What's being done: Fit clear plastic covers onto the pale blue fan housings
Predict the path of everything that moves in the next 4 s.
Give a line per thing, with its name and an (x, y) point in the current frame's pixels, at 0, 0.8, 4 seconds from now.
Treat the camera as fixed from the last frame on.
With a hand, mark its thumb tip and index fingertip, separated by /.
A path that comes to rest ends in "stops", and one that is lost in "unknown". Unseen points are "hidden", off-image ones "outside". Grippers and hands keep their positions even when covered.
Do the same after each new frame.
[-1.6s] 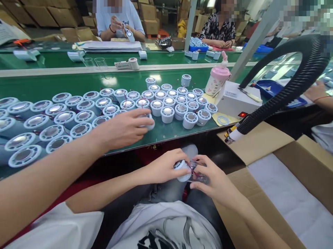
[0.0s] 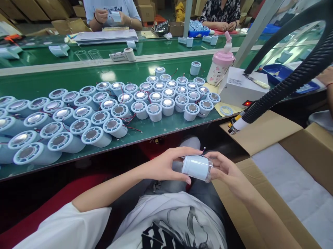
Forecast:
right hand: (208, 168)/(204, 159) (209, 153)/(198, 170) (203, 161)/(195, 152)

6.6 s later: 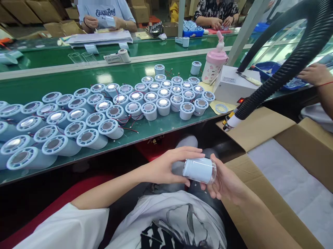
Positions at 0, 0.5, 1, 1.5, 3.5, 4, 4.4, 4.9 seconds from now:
pale blue fan housing: (149, 111) (149, 111) (149, 111) (149, 111) (166, 135) (184, 161) (188, 159) (192, 158)
clear plastic cover: hidden hidden hidden hidden (225, 157) (198, 154) (198, 161) (199, 160)
left hand: (191, 189)/(207, 159) (193, 182)/(201, 152) (188, 186)/(201, 152) (190, 183)/(202, 152) (163, 122)/(168, 126) (192, 164)/(192, 158) (192, 176)/(196, 151) (192, 170)/(199, 147)
right hand: (207, 154)/(198, 177) (204, 182)/(203, 162) (202, 182)/(198, 158) (204, 178)/(200, 158) (222, 166)/(215, 150) (200, 163)/(193, 160) (203, 152)/(206, 163) (200, 171)/(198, 158)

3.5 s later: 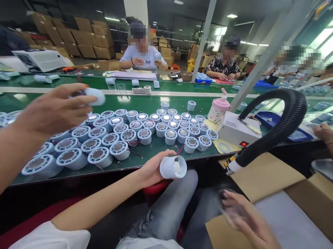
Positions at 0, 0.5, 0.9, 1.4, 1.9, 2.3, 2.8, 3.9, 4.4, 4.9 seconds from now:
pale blue fan housing: (173, 167) (185, 200) (190, 198) (194, 198) (195, 205) (195, 206) (196, 209) (198, 207) (195, 214) (202, 217)
clear plastic cover: (231, 205) (201, 194) (200, 203) (201, 202) (202, 208) (202, 210) (205, 213) (205, 211) (199, 216) (205, 219)
left hand: (173, 154)/(176, 158) (194, 206)/(195, 199) (192, 222)/(200, 190) (193, 214)/(203, 187) (189, 228)/(205, 189) (189, 230)/(205, 191) (189, 232)/(206, 193) (192, 226)/(205, 190) (187, 236)/(204, 191) (190, 246)/(210, 200)
right hand: (227, 217)/(219, 194) (202, 207)/(195, 200) (207, 194)/(209, 209) (201, 218)/(201, 199) (207, 212)/(205, 198) (209, 203)/(205, 199) (209, 194)/(202, 204) (206, 228)/(205, 198) (201, 232)/(200, 202) (206, 244)/(210, 207)

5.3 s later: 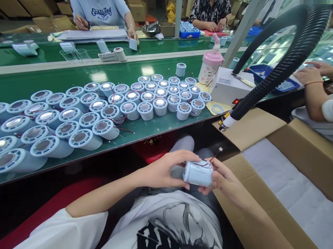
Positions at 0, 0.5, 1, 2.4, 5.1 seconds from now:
pale blue fan housing: (198, 173) (199, 169) (206, 149) (196, 157) hidden
clear plastic cover: (200, 174) (201, 169) (208, 149) (197, 158) hidden
left hand: (191, 192)/(203, 161) (192, 189)/(200, 153) (206, 141)/(205, 150) (195, 141)/(198, 156) (317, 173)/(318, 171)
right hand: (213, 172)/(202, 164) (205, 180)/(204, 159) (217, 151)/(213, 138) (203, 172)/(204, 151) outside

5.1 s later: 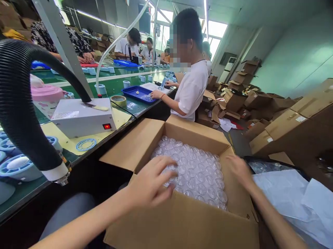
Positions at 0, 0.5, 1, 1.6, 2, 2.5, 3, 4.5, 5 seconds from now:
left hand: (175, 170)/(178, 166) (184, 171)/(184, 167) (190, 161)/(190, 151) (177, 144)/(176, 143) (178, 145)/(177, 145) (184, 154)/(182, 153) (183, 158)/(182, 155) (186, 157)/(186, 154) (184, 157)/(184, 154)
right hand: (213, 163)/(213, 160) (192, 159)/(193, 159) (189, 150)/(190, 151) (200, 162)/(201, 162) (199, 159)/(200, 159) (188, 156)/(188, 156) (189, 161)/(189, 161) (192, 152)/(191, 153) (194, 163)/(195, 164)

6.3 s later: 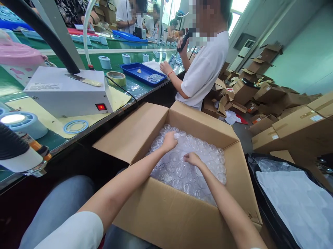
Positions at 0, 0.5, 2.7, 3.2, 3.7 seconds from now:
left hand: (180, 138)/(179, 136) (185, 149)/(183, 147) (181, 154)/(180, 151) (181, 151)/(181, 148) (183, 151)/(182, 149)
right hand: (183, 151)/(183, 151) (182, 146)/(182, 145) (196, 144)/(197, 143) (199, 137)/(200, 139) (203, 148)/(205, 147)

